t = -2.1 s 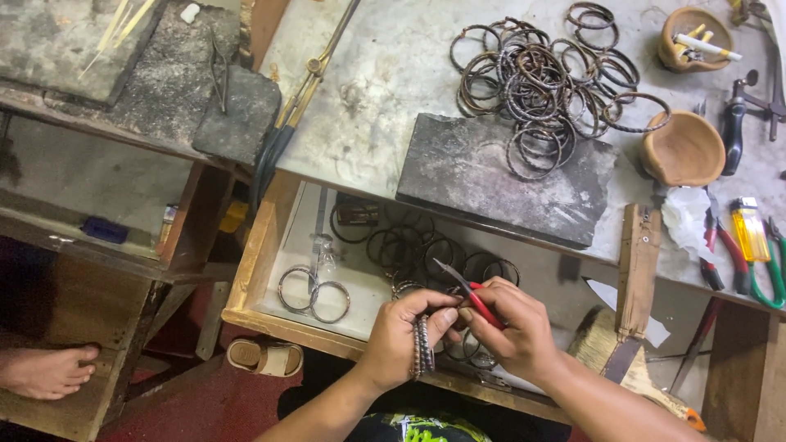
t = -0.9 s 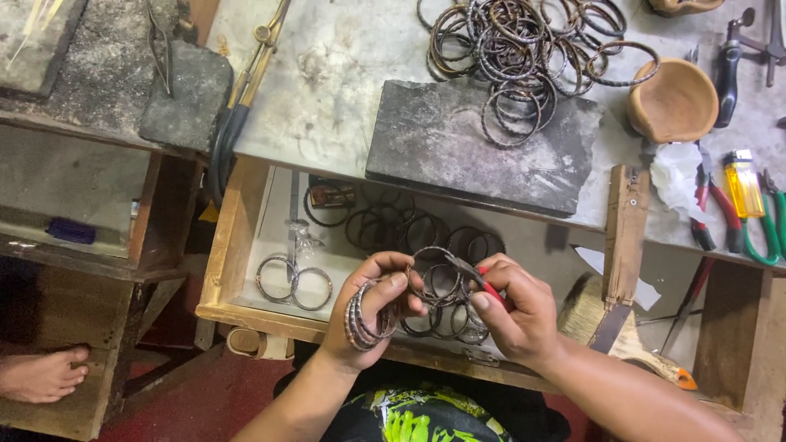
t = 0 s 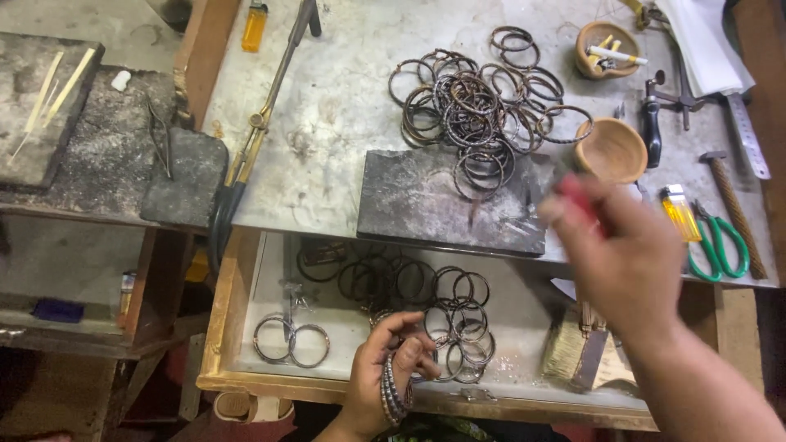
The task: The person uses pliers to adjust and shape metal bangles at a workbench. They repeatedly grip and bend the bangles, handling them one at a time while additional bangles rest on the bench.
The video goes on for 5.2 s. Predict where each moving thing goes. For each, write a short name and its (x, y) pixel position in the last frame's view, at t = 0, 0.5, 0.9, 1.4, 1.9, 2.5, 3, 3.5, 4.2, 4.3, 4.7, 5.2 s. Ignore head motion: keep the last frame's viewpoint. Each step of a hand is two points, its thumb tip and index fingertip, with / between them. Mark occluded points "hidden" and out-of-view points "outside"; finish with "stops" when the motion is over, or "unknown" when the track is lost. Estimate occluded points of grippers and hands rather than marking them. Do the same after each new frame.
red-handled pliers: (575, 196) (514, 289) (500, 314) (543, 270) (497, 285) (502, 293) (509, 306) (505, 278) stops
dark twisted metal bangle: hidden hidden (458, 299) (488, 275) (446, 287) (439, 287) (445, 287) (431, 277) (432, 275) (429, 273) (435, 278) (437, 280)
bunch of twisted metal bangles: (394, 389) (427, 320) (447, 302) (419, 303) (423, 300) (416, 307) (422, 303) (409, 300) stops
left hand: (415, 343)/(422, 319) (448, 273)/(460, 269) (472, 259)/(476, 240) (459, 270)/(473, 259) (460, 278)/(462, 254) (460, 270)/(468, 263) (464, 268)/(472, 265) (455, 262)/(463, 266) (456, 265)/(463, 268) (455, 268)/(465, 270) stops
right hand: (542, 223)/(546, 210) (528, 310)/(513, 287) (467, 319)/(469, 310) (519, 277)/(509, 274) (504, 298)/(487, 287) (504, 313)/(514, 287) (503, 315)/(511, 289) (503, 285)/(521, 291) (502, 285)/(521, 294) (502, 286)/(520, 295) (502, 285)/(524, 298) (504, 286)/(526, 299)

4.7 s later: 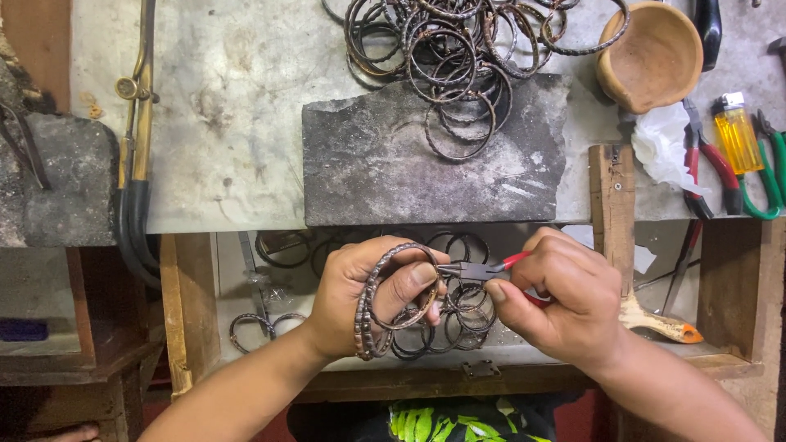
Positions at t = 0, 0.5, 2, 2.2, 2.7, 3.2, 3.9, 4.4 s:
red-handled pliers: (491, 274) (491, 274) (497, 288) (497, 288) (500, 292) (507, 283) (498, 282) (500, 282)
dark twisted metal bangle: (403, 286) (406, 288) (422, 312) (423, 312) (423, 312) (396, 289) (403, 295) (414, 302)
bunch of twisted metal bangles: (371, 323) (369, 324) (390, 330) (393, 329) (396, 329) (375, 325) (373, 329) (384, 330)
right hand: (490, 283)/(519, 293) (493, 283)/(521, 293) (495, 304)/(526, 301) (497, 304)/(527, 304) (501, 304)/(528, 313) (507, 299)/(530, 296) (502, 292)/(526, 297) (501, 288)/(528, 296)

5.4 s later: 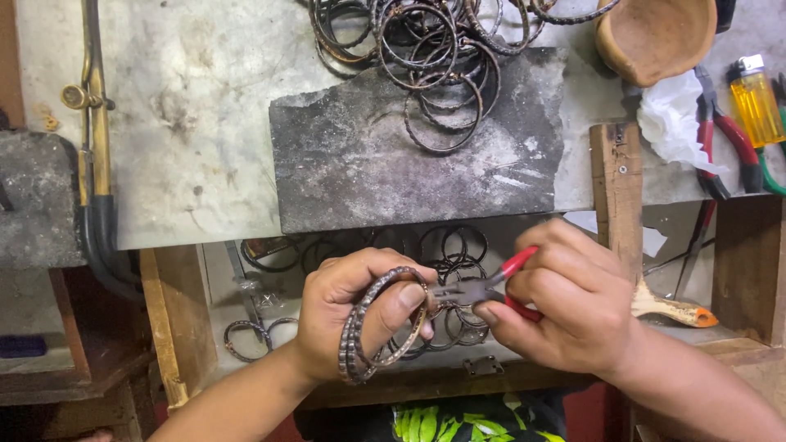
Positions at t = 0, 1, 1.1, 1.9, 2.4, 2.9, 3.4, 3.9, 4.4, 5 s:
red-handled pliers: (491, 289) (481, 287) (483, 275) (515, 242) (495, 283) (491, 289) stops
dark twisted metal bangle: (391, 317) (374, 291) (378, 294) (483, 303) (442, 257) (436, 262) (437, 267) (442, 278) (453, 284) (443, 273)
bunch of twisted metal bangles: (355, 343) (347, 338) (347, 332) (376, 323) (354, 329) (358, 343) (362, 345) (353, 336) (365, 349) (360, 345)
left hand: (419, 288)/(430, 282) (411, 280)/(426, 283) (407, 276)/(417, 271) (447, 302)/(455, 298) (409, 283)/(418, 276) (409, 299)/(415, 285) (415, 302)/(415, 287) (415, 294)/(418, 286) (417, 297)/(426, 291) (417, 298)/(418, 296)
right hand: (485, 310)/(519, 295) (471, 301)/(504, 301) (476, 300)/(504, 295) (500, 268)/(522, 272) (499, 307)/(511, 299) (496, 313)/(511, 299) (496, 313)/(511, 302) (497, 307)/(512, 298) stops

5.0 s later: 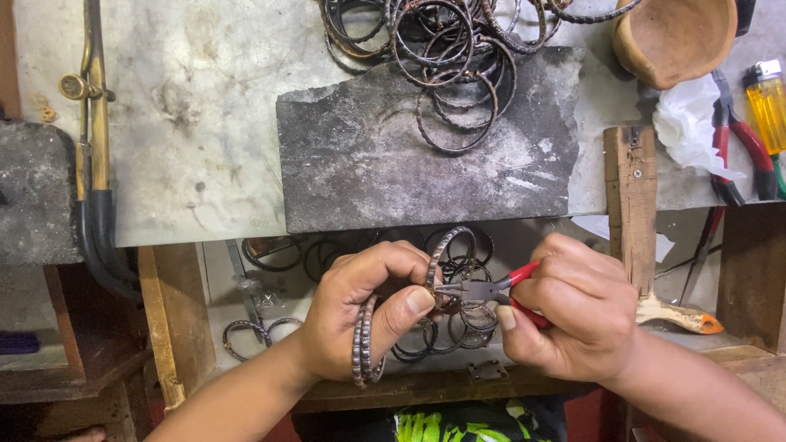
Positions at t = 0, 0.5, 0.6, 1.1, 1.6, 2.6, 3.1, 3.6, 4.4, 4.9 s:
red-handled pliers: (497, 291) (503, 278) (503, 285) (498, 293) (500, 290) (502, 288) (502, 288) (516, 281) (505, 285) (504, 283)
dark twisted metal bangle: (452, 269) (441, 247) (433, 237) (436, 241) (432, 235) (432, 237) (434, 236) (426, 237) (438, 249) (442, 251)
bunch of twisted metal bangles: (367, 341) (366, 333) (365, 331) (382, 336) (389, 331) (395, 330) (397, 329) (383, 336) (381, 329) (370, 327)
left hand: (425, 294)/(426, 292) (416, 282)/(422, 273) (412, 280)/(418, 270) (423, 287)/(424, 276) (424, 285)/(424, 270) (426, 287)/(425, 271) (426, 285)/(424, 269) (413, 282)/(422, 269) stops
right hand: (500, 305)/(518, 301) (504, 300)/(521, 296) (505, 305)/(523, 300) (500, 314)/(522, 304) (501, 311)/(523, 304) (502, 303)/(530, 305) (505, 303)/(535, 307) (533, 300)/(525, 295) (495, 307)/(523, 293) (492, 299)/(522, 289)

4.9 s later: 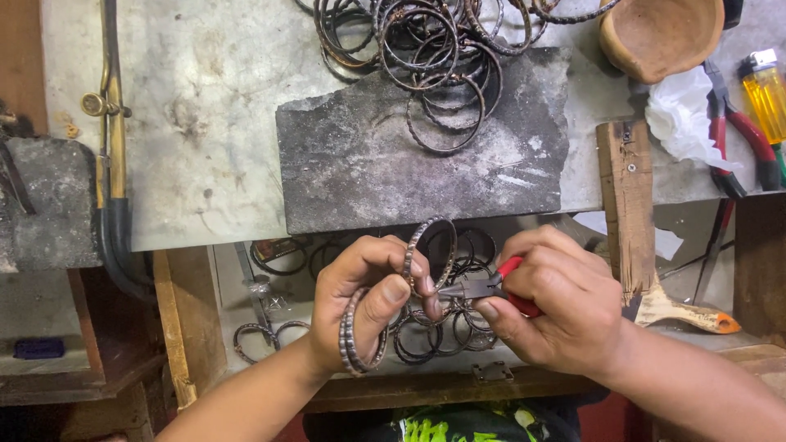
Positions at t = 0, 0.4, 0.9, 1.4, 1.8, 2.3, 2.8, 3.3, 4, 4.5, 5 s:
dark twisted metal bangle: (430, 257) (435, 252) (434, 262) (436, 261) (437, 261) (442, 262) (438, 261) (450, 269) (444, 255) (449, 269) (435, 250)
bunch of twisted metal bangles: (361, 331) (359, 330) (354, 326) (353, 326) (354, 324) (360, 328) (368, 328) (371, 331) (354, 307) (347, 332) (370, 327)
left hand: (402, 285)/(411, 273) (396, 281)/(409, 268) (396, 281)/(407, 273) (397, 280)/(405, 276) (400, 280)/(411, 280) (411, 288)/(420, 284) (417, 285)/(418, 279) (414, 275)/(425, 281) (415, 265)/(421, 272) (417, 292)/(421, 291) (409, 273)/(414, 274)
right hand: (482, 304)/(513, 293) (481, 301)/(518, 296) (480, 292)/(515, 284) (481, 292)/(514, 280) (479, 294)/(510, 280) (477, 294)/(508, 281) (475, 292)/(510, 286) (468, 295)/(512, 291) (470, 288)/(519, 289) (472, 311)/(523, 303) (470, 287)/(508, 284)

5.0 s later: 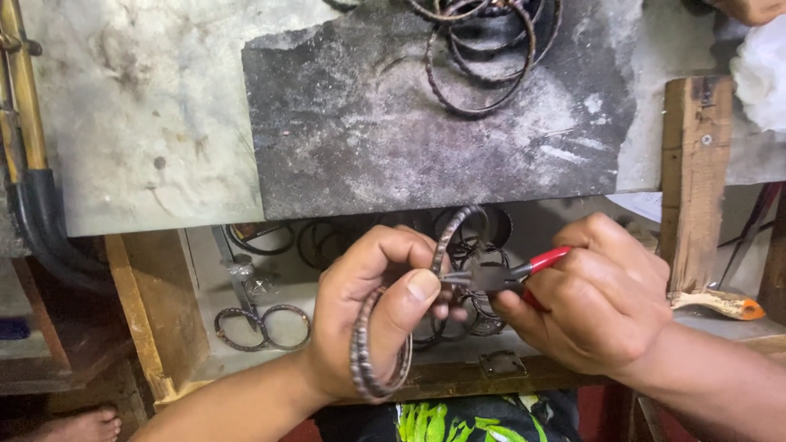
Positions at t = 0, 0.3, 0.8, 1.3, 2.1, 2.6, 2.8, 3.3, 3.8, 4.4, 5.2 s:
red-handled pliers: (513, 277) (525, 292) (527, 295) (560, 296) (534, 255) (505, 258) (511, 259) (509, 302) (511, 284) (508, 270) (481, 326)
dark twisted metal bangle: (461, 249) (485, 279) (489, 282) (489, 290) (428, 283) (494, 289) (488, 295) (470, 329) (455, 286) (461, 314) hidden
bunch of twisted metal bangles: (379, 344) (377, 353) (377, 344) (377, 351) (398, 320) (430, 339) (419, 340) (422, 369) (409, 344) (406, 340) (420, 331)
left hand: (428, 279)/(432, 276) (446, 305)/(448, 300) (448, 300)/(450, 298) (449, 305)/(447, 311) (445, 262)/(457, 243) (459, 293)/(468, 264) (467, 302)/(460, 269) (468, 329)/(466, 303) (444, 287)/(449, 264) (419, 267)/(440, 241) (438, 257)/(442, 234)
right hand: (498, 290)/(541, 285) (514, 306)/(560, 293) (509, 312)/(560, 297) (535, 325)/(562, 291) (531, 313)/(528, 272) (490, 320)/(506, 265) (496, 313)/(513, 272) (504, 331)/(515, 306) (500, 313)/(525, 288) (501, 313)/(508, 279) (455, 374)/(479, 302)

